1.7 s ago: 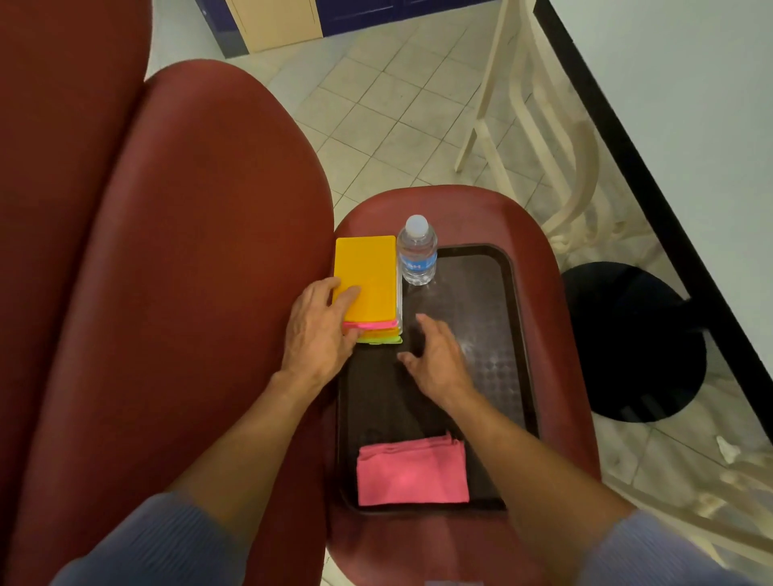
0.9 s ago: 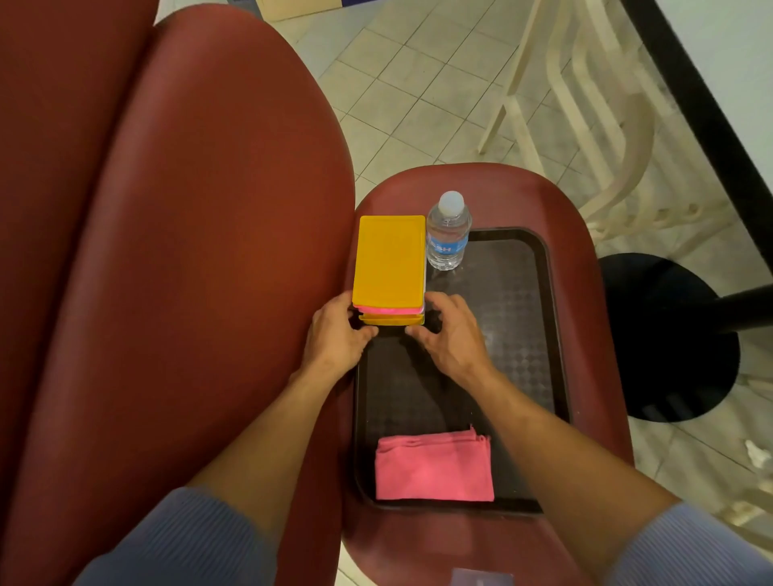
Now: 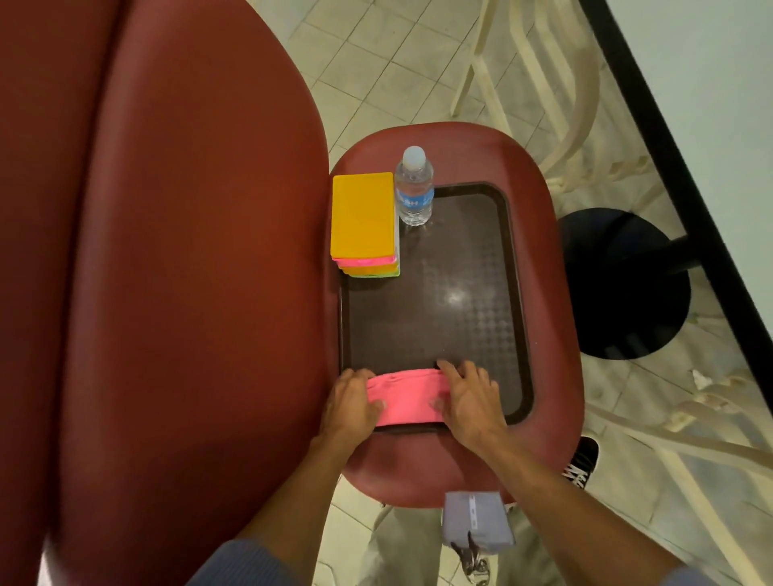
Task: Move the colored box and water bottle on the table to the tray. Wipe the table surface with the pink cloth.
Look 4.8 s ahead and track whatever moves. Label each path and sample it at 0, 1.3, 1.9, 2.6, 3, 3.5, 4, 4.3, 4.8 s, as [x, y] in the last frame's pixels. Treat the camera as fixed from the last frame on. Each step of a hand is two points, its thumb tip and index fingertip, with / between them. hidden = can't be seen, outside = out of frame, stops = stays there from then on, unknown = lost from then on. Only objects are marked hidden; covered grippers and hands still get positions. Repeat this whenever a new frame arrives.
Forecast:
pink cloth: [408, 398] outside outside outside outside outside outside outside outside
left hand: [382, 401]/[372, 376] outside outside outside outside outside outside outside outside
right hand: [436, 395]/[441, 360] outside outside outside outside outside outside outside outside

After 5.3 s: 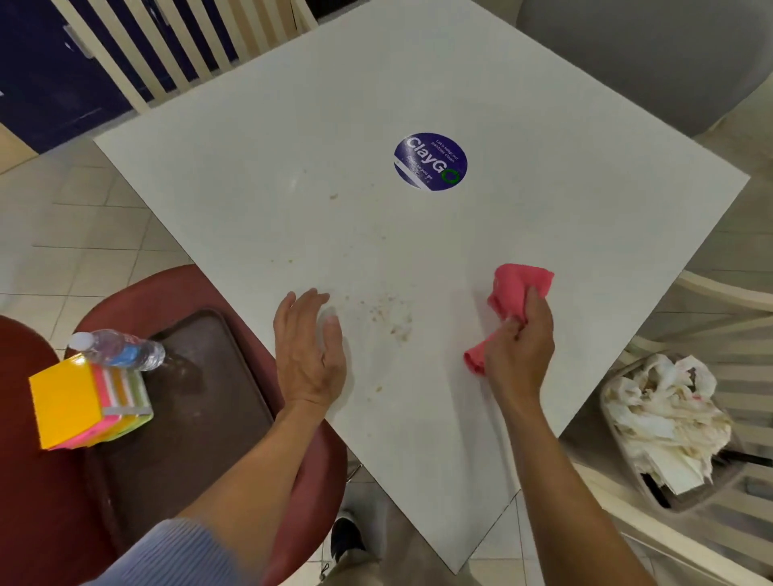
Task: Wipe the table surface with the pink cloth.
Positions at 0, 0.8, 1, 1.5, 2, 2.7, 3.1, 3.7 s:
pink cloth: [513, 302] [429, 225] [456, 167] [332, 253] [402, 138] [263, 261] [310, 182] [237, 297]
left hand: [325, 314]/[323, 298] [313, 299]/[283, 279] [305, 284]/[272, 263] [298, 291]/[266, 269] [286, 291]/[264, 269] [284, 297]/[261, 270] [276, 329]/[255, 302] [272, 344]/[229, 317]
right hand: [515, 318]/[529, 281] [451, 225]/[446, 188] [459, 176]/[459, 148] [352, 264]/[329, 248] [405, 158]/[406, 137] [280, 273]/[255, 259] [332, 181]/[303, 163] [261, 295]/[239, 311]

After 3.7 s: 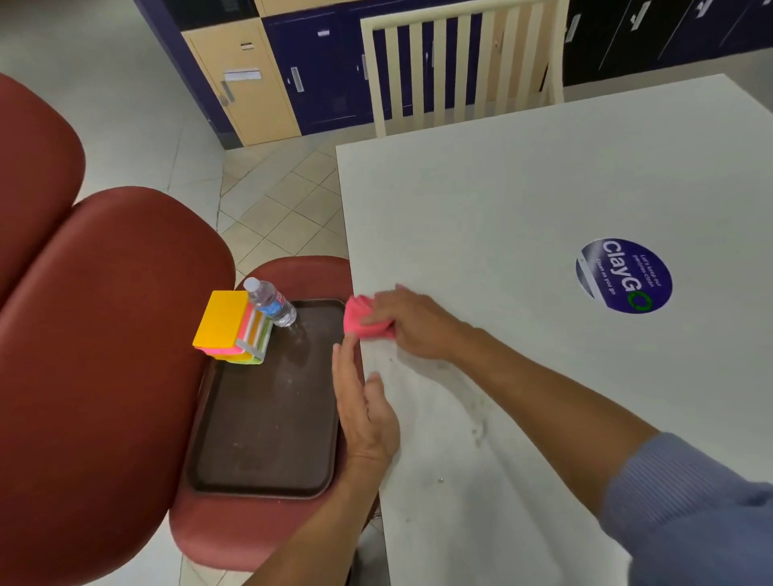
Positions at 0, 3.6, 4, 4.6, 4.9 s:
pink cloth: [366, 318] outside outside outside outside
right hand: [385, 325]/[361, 330] outside outside outside outside

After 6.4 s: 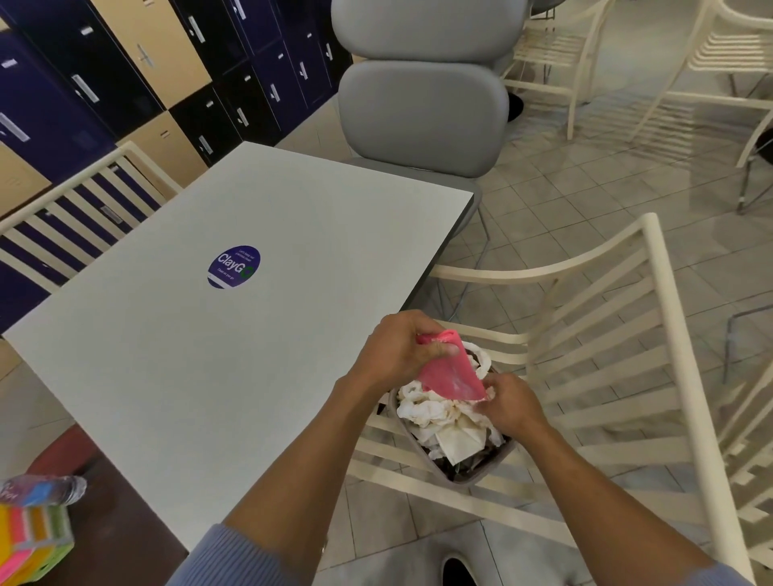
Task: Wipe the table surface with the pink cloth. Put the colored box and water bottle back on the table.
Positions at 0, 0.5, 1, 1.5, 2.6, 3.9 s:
pink cloth: [452, 370] [445, 364] [345, 377] [214, 429] outside outside
left hand: [458, 345]/[458, 339] [428, 349]/[430, 334] [242, 420]/[261, 410] [74, 523]/[57, 508] outside outside
right hand: [474, 402]/[477, 402] [462, 359]/[434, 387] [342, 397]/[333, 370] [155, 454]/[128, 445] outside outside

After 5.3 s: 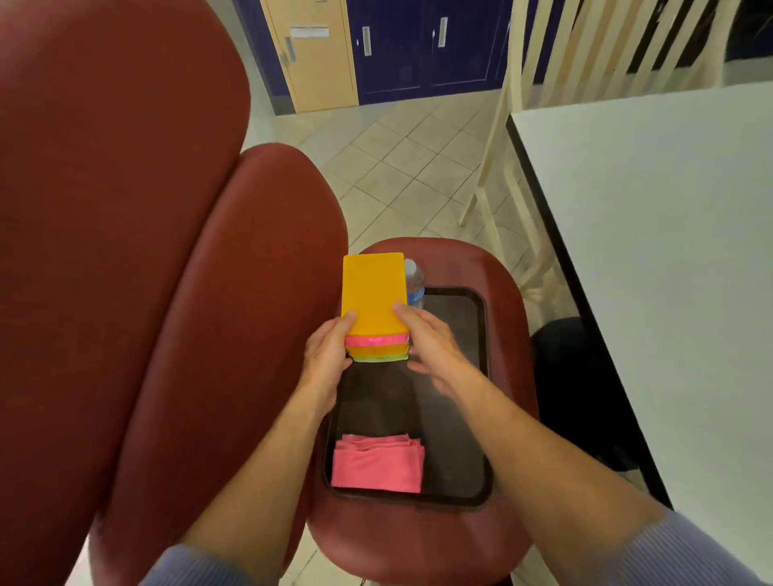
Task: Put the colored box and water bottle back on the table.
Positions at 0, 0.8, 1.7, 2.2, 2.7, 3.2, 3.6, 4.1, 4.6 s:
colorful mini drawer box: [376, 304] [601, 241] [638, 135] [589, 96] [574, 91] stops
left hand: [355, 312]/[358, 313] [621, 239]/[599, 250] [653, 123]/[622, 144] [588, 68]/[565, 102] [560, 72]/[541, 110] [543, 110]/[528, 142] [508, 216]/[504, 228] [403, 293]/[406, 292] [404, 307]/[394, 280]
right hand: [397, 302]/[397, 309] [711, 218]/[655, 241] [713, 99]/[681, 123] [646, 56]/[624, 93] [631, 51]/[613, 84] [673, 58]/[647, 92] [602, 183]/[595, 197] [458, 277]/[452, 278] [406, 301]/[422, 271]

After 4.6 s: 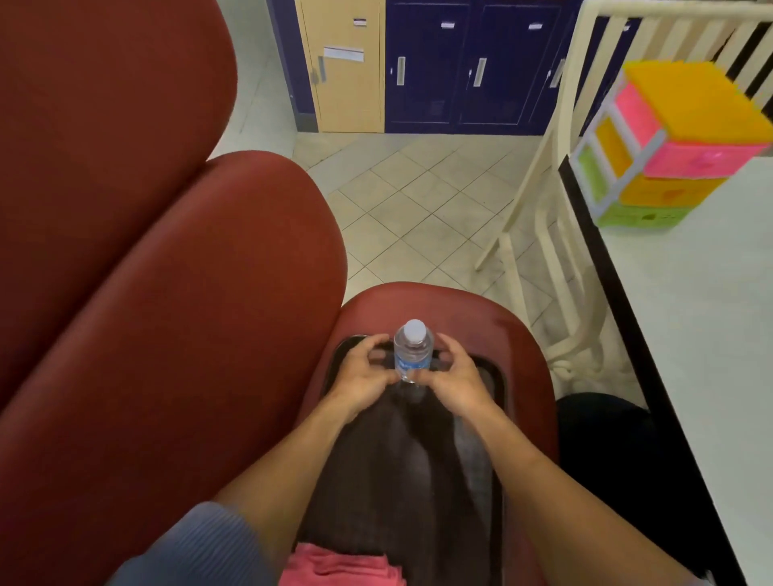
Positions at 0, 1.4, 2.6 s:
small clear water bottle: [413, 352] outside [728, 112]
left hand: [401, 380]/[394, 342] outside [731, 139]/[715, 119]
right hand: [404, 375]/[430, 335] outside [732, 128]/[753, 94]

